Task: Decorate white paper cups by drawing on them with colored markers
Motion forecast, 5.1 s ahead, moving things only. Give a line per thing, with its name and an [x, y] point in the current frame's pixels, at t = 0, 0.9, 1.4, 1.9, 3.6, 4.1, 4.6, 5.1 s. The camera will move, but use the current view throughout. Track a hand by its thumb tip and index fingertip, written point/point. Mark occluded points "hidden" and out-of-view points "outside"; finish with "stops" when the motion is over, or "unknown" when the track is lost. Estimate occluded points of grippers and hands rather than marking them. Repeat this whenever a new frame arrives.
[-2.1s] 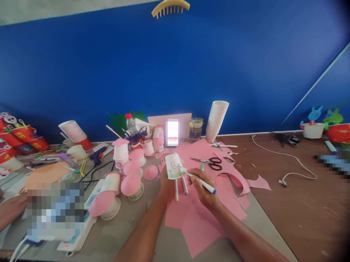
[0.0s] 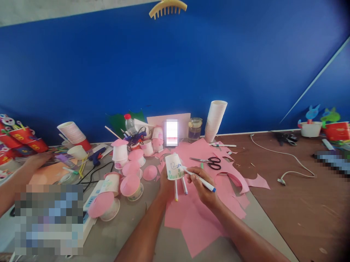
white paper cup with drawings: [174, 167] [174, 166] [173, 166] [171, 165] [168, 163] [169, 164] [171, 165] [167, 164]
white marker with blue end: [201, 180] [201, 180] [201, 171] [200, 174] [194, 169] [191, 171] [189, 172] [189, 173]
right hand: [192, 175]/[187, 172] [193, 174]/[187, 172] [197, 169]/[195, 160] [194, 172]/[190, 163] [185, 177]/[189, 160] [185, 176]/[183, 166] [185, 178]/[180, 169] [185, 179]/[180, 168]

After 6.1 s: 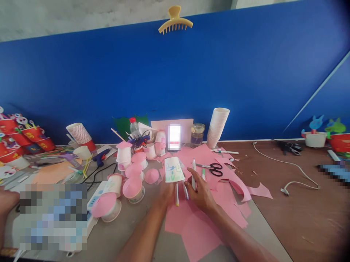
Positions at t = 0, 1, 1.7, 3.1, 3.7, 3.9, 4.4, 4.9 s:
white marker with blue end: [194, 175] [198, 189] [199, 180] [202, 197] stops
right hand: [188, 181]/[186, 169] [196, 192]/[190, 179] [194, 178]/[192, 170] [192, 188]/[187, 186] [194, 187]/[188, 184] [194, 187]/[188, 184] [192, 189]/[187, 186] [191, 189]/[186, 186]

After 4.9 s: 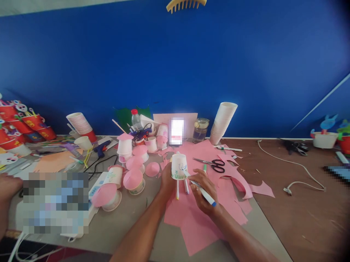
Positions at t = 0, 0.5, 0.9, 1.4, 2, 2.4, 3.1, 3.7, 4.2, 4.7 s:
white marker with blue end: [203, 192] [204, 190] [204, 188] [206, 187] [205, 188] [206, 189] [204, 190] [204, 190] [203, 189] [204, 185]

